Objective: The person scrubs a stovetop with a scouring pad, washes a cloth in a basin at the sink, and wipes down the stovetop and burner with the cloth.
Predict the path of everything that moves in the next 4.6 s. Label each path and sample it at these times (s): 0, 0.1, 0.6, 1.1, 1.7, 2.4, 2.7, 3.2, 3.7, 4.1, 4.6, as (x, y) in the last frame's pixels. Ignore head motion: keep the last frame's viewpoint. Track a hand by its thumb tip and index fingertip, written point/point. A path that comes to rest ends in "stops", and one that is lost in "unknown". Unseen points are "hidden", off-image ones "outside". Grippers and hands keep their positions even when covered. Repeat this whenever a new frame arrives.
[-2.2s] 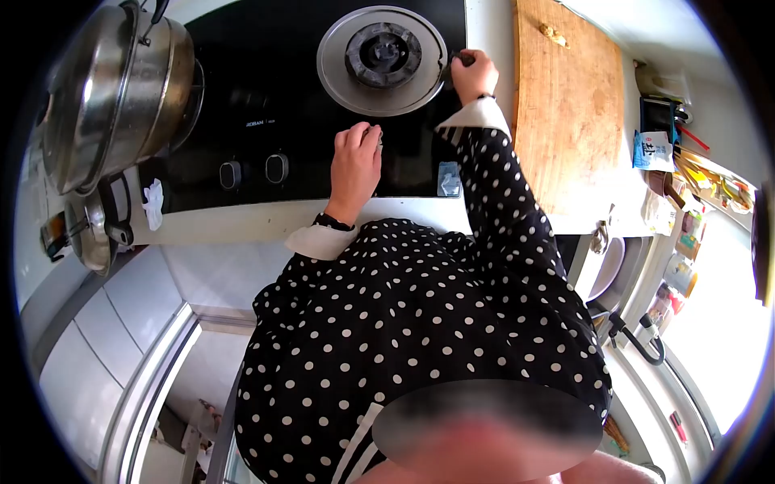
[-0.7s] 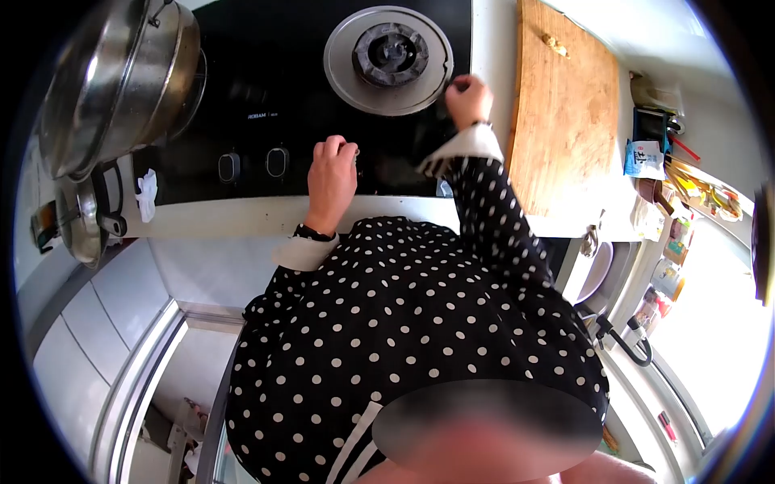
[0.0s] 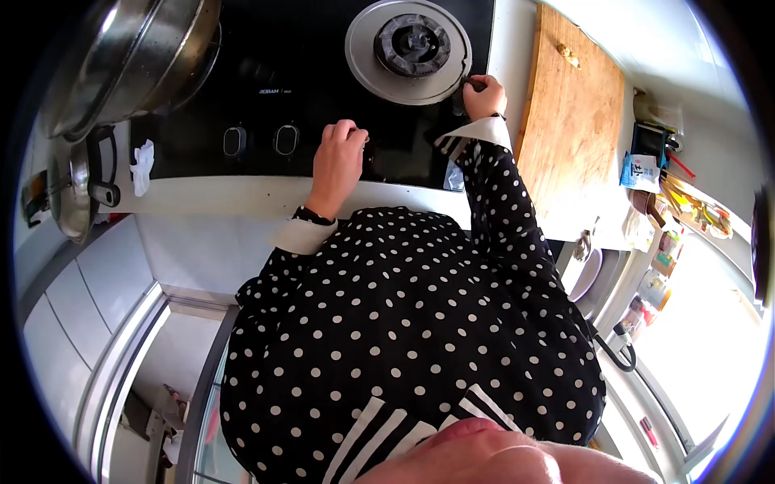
steel wool scouring pad: (473, 85) (466, 97) (391, 101) (400, 108) (349, 78) (262, 172) (280, 207) (235, 218) (218, 228) (230, 231) (226, 227)
small white cloth: (366, 140) (367, 141) (368, 141) (368, 139) (347, 145) (351, 138) (455, 88) (437, 120) (355, 70) (380, 148) (356, 135)
left hand: (358, 150)/(366, 135) (357, 150)/(364, 135) (357, 149)/(362, 135) (352, 149)/(356, 136) (337, 155)/(325, 128) (253, 175)/(256, 157) (273, 210)/(274, 191) (229, 224)/(231, 203) (212, 231)/(213, 214) (224, 235)/(226, 218) (219, 230)/(222, 215)
right hand: (468, 84)/(473, 79) (459, 96)/(464, 90) (400, 106)/(387, 96) (406, 111)/(395, 102) (349, 84)/(343, 70) (359, 151)/(350, 147) (456, 97)/(460, 88) (437, 134)/(433, 122) (348, 82)/(338, 77) (383, 163)/(370, 158) (345, 150)/(347, 138)

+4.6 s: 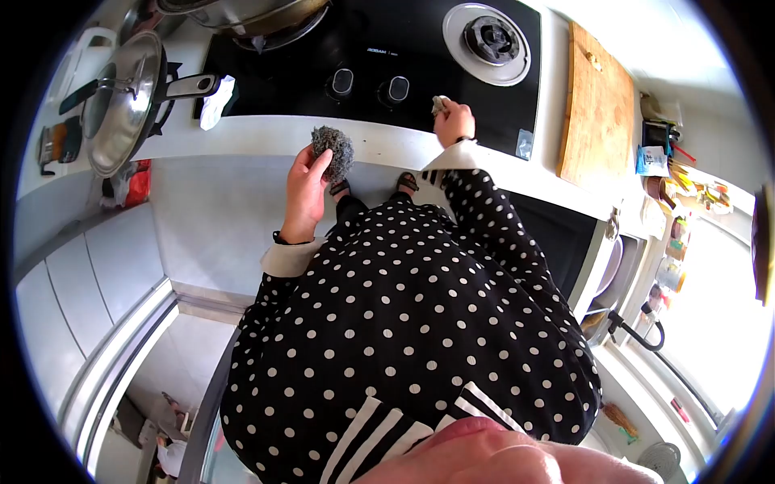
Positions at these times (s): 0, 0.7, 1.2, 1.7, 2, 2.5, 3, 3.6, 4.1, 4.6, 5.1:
steel wool scouring pad: (332, 152) (335, 153) (279, 175) (279, 166) (358, 161) (524, 218) (578, 233) (577, 250) (581, 250) (582, 245) (589, 230)
small white cloth: (440, 106) (447, 129) (430, 133) (386, 134) (492, 179) (564, 280) (594, 278) (593, 271) (609, 276) (603, 269) (590, 258)
left hand: (326, 152)/(327, 141) (329, 155)/(329, 144) (265, 183)/(265, 172) (279, 167)/(280, 155) (392, 172)/(390, 160) (574, 246)/(573, 235) (619, 256)/(618, 248) (619, 269)/(617, 261) (623, 268)/(620, 261) (624, 261)/(621, 255) (627, 249)/(625, 240)
right hand: (442, 110)/(443, 101) (454, 143)/(444, 137) (437, 147)/(427, 138) (394, 157)/(377, 148) (504, 202)/(496, 192) (579, 289)/(576, 281) (604, 295)/(601, 296) (596, 269)/(592, 267) (607, 285)/(607, 282) (601, 273)/(600, 269) (584, 266)/(583, 264)

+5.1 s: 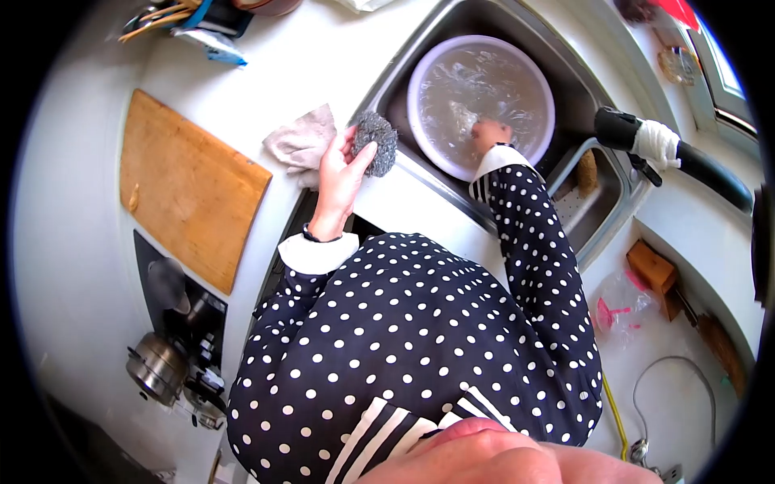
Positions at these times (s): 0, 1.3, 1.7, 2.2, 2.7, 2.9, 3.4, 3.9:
steel wool scouring pad: (374, 143) (571, 205) stops
small white cloth: (464, 120) (482, 117) (489, 110) (473, 109) (486, 105) (491, 103) (503, 99) (490, 113)
left hand: (371, 143)/(363, 125) (465, 86)/(470, 96) (460, 94)/(446, 84) (471, 84)/(479, 92) (505, 86)/(501, 92) (505, 96)/(509, 111) (461, 77)/(458, 85) (458, 92)/(462, 105)
right hand: (475, 138)/(474, 133) (503, 104)/(490, 109) (521, 111)/(521, 114) (474, 109)/(474, 100) (512, 98)/(502, 90) (519, 101)/(513, 93) (502, 97)/(491, 100) (496, 111)/(488, 109)

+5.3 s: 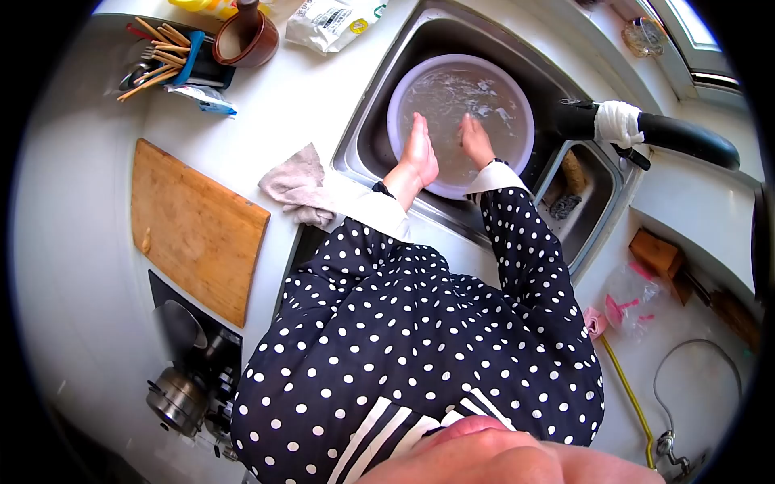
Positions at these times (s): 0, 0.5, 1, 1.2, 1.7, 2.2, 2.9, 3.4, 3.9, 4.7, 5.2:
small white cloth: hidden hidden (451, 154) hidden hidden hidden hidden hidden (462, 149) (446, 245) (305, 390)
left hand: (416, 111)/(423, 117) (428, 126)/(430, 135) (432, 130)/(441, 142) (451, 132)/(453, 136) (447, 119)/(442, 119) (453, 110)/(447, 105) (512, 192)/(512, 160) (510, 228)/(503, 209) (471, 170)/(474, 146) (435, 262)/(432, 242) (313, 402)/(289, 391)
right hand: (462, 118)/(464, 122) (460, 143)/(460, 137) (444, 156)/(448, 156) (485, 131)/(470, 131) (466, 149)/(439, 140) (474, 139)/(456, 131) (483, 146)/(466, 132) (454, 161)/(452, 143) (467, 157)/(472, 151) (459, 253)/(452, 227) (295, 384)/(296, 378)

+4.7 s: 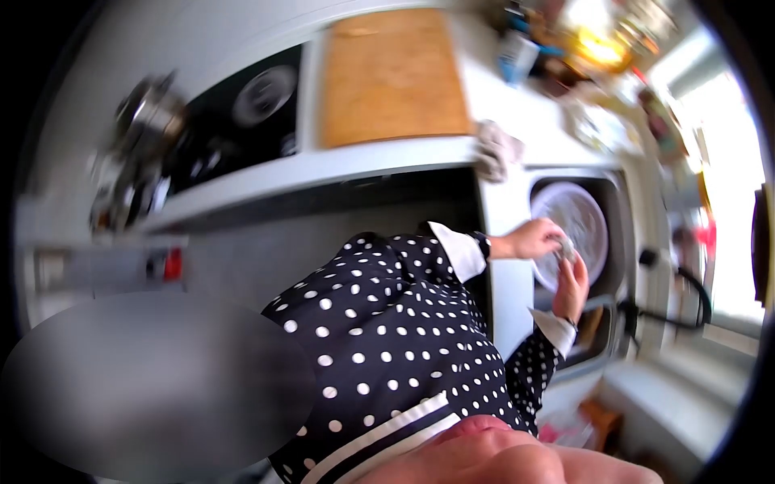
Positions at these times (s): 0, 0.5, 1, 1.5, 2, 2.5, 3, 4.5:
small white cloth: (566, 248) (369, 218) (228, 234) (231, 152) (283, 89) (283, 103) (266, 67) (297, 57)
left hand: (557, 248)/(563, 239) (354, 234)/(353, 202) (222, 244)/(223, 240) (214, 162)/(205, 155) (212, 174)/(212, 167) (202, 165)/(206, 156) (215, 155)/(219, 148) (223, 142)/(227, 135)
right hand: (565, 259)/(569, 247) (379, 202)/(382, 202) (228, 216)/(233, 209) (235, 149)/(237, 127) (275, 99)/(279, 86) (283, 107)/(281, 95) (273, 76)/(262, 74) (297, 66)/(300, 53)

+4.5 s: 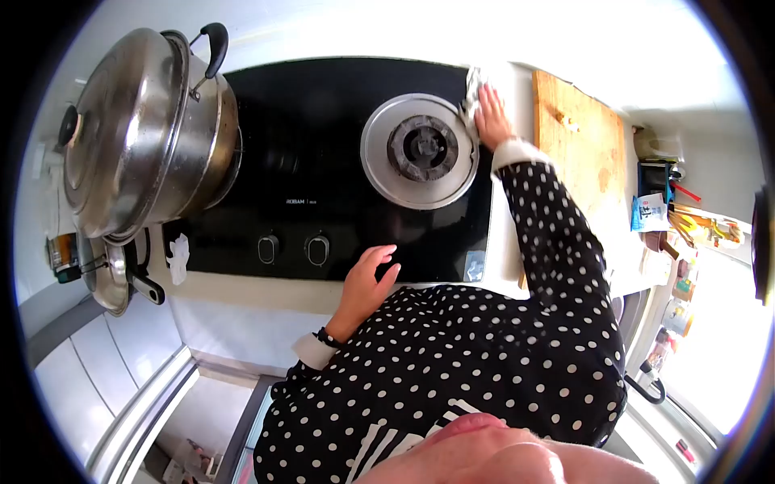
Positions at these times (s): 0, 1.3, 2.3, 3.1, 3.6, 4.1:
small white cloth: (477, 97) (436, 204) (429, 240) (428, 77) (346, 80) (373, 92)
left hand: (396, 267)/(394, 246) (364, 315)/(370, 297) (340, 314)/(343, 297) (269, 282)/(267, 265) (269, 247)/(272, 228) (370, 110)/(387, 91)
right hand: (476, 114)/(482, 92) (419, 213)/(447, 195) (415, 246)/(430, 226) (416, 60)/(451, 67) (325, 81)/(357, 60) (445, 232)/(447, 220)

